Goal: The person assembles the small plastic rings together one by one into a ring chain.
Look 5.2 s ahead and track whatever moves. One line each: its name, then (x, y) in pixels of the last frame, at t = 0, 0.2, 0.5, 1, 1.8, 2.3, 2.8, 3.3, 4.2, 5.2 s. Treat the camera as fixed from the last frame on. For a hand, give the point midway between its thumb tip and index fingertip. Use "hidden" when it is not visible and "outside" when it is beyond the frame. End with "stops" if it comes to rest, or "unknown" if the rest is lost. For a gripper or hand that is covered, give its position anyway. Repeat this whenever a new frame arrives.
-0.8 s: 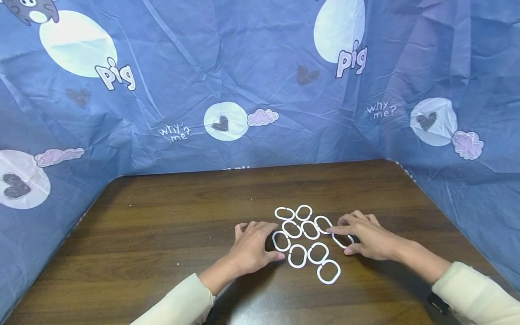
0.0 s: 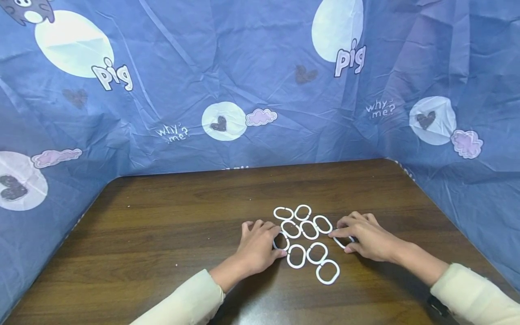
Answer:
white plastic ring: (281, 241) (282, 241) (282, 242) (282, 242) (281, 242) (281, 243) (279, 240) (279, 238) (280, 233) (286, 229)
white plastic ring: (343, 239) (344, 239) (343, 239) (344, 240) (344, 240) (344, 241) (345, 237) (333, 228) (319, 218) (296, 215)
left hand: (280, 237) (280, 239) (280, 240) (280, 239) (278, 239) (277, 241) (278, 236) (280, 234) (282, 229) (287, 226)
right hand: (329, 238) (329, 238) (329, 237) (329, 237) (330, 238) (330, 239) (331, 234) (320, 225) (311, 210) (291, 205)

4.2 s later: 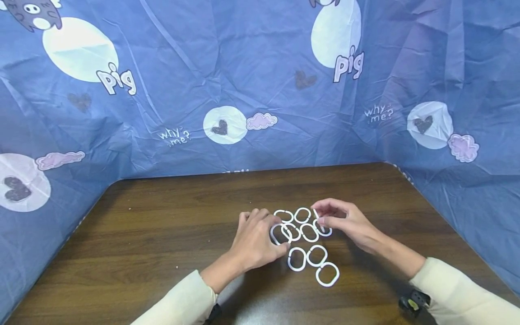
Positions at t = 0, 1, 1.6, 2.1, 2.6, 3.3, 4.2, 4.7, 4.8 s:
white plastic ring: (280, 235) (286, 231) (285, 229) (284, 230) (285, 230) (286, 226) stops
white plastic ring: (318, 220) (296, 217) (295, 218) (293, 219) (290, 221) stops
left hand: (282, 230) (287, 228) (285, 223) (284, 224) (286, 225) (288, 222) (284, 217) (289, 218) (288, 219)
right hand: (310, 212) (291, 207) (293, 208) (290, 210) (289, 211) (287, 209) (284, 209) (284, 215) (283, 216)

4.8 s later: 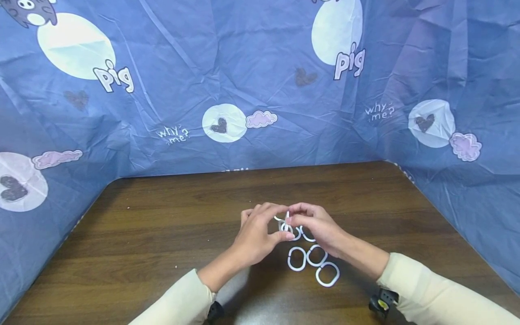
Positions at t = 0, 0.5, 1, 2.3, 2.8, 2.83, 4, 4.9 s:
white plastic ring: (284, 225) (286, 231) (275, 227) (264, 226) stops
white plastic ring: (286, 219) (282, 221) (272, 215) (263, 216) stops
white plastic ring: hidden hidden hidden (322, 226) (322, 226) (322, 226) (324, 225) (318, 203)
left hand: (288, 219) (285, 219) (272, 211) (261, 207) stops
right hand: (283, 215) (280, 214) (293, 211) (315, 219) (313, 224) (313, 223) (315, 223) (311, 198)

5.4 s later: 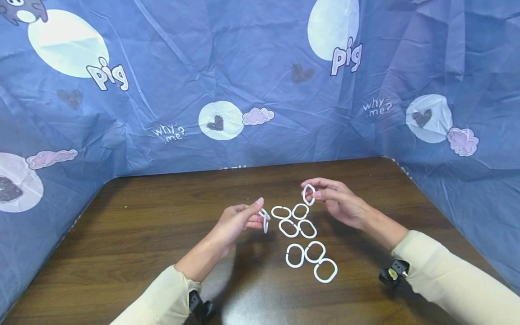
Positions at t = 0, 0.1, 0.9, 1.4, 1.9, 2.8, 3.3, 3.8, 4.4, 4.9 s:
white plastic ring: (266, 224) (266, 223) (271, 222) (271, 222) (273, 221) (269, 219) (270, 223) (275, 225) (277, 243) (274, 239)
white plastic ring: (264, 214) (265, 214) (269, 213) (271, 213) (273, 214) (273, 214) (275, 216) (277, 217) (274, 226) (273, 225)
white plastic ring: (309, 194) (306, 195) (281, 206) (278, 209) (282, 212) (281, 214) (280, 218) (283, 209) (280, 208) (278, 208)
right hand: (302, 190) (299, 190) (278, 203) (275, 205) (274, 209) (271, 210) (268, 214) (272, 206) stops

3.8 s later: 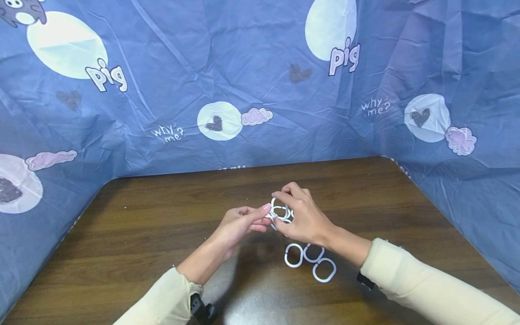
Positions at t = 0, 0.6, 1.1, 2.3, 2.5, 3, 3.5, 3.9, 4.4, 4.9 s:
white plastic ring: (274, 225) (275, 243) (273, 238) (264, 237) (268, 230) (267, 229) (268, 231) (271, 234) stops
white plastic ring: (275, 217) (273, 226) (271, 225) (265, 222) (266, 222) (264, 219) (266, 218) (267, 220) stops
white plastic ring: (281, 209) (278, 208) (276, 208) (265, 206) (263, 206) stops
white plastic ring: (305, 229) (305, 229) (305, 229) (305, 229) (305, 229) (305, 229) (306, 230) (309, 230) (309, 227) (299, 210)
left hand: (265, 209) (261, 208) (265, 209) (257, 204) stops
right hand: (270, 206) (269, 205) (267, 205) (280, 198) (288, 204) (300, 224) (298, 226) (300, 227) (300, 225) (291, 207)

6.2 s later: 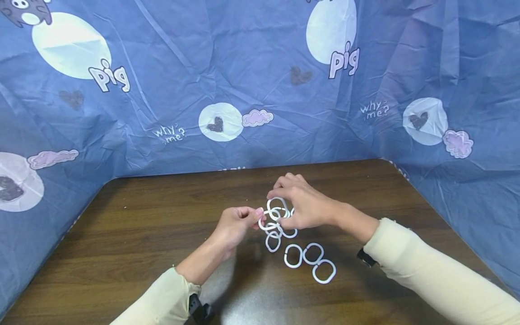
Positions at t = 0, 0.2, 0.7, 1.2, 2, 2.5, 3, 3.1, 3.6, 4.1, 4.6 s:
white plastic ring: (274, 230) (272, 230) (275, 232) (277, 229) (273, 225) (265, 233) stops
white plastic ring: (278, 209) (277, 210) (276, 215) (279, 203) (271, 199) (268, 202) (267, 200) (266, 200) (261, 199) stops
left hand: (261, 212) (261, 213) (262, 213) (262, 213) (257, 206) (262, 207) (261, 205) (260, 204) (253, 200) stops
right hand: (270, 207) (270, 209) (271, 214) (272, 202) (263, 198) (260, 202) (259, 199) (259, 199) (272, 186) (286, 196) (290, 206)

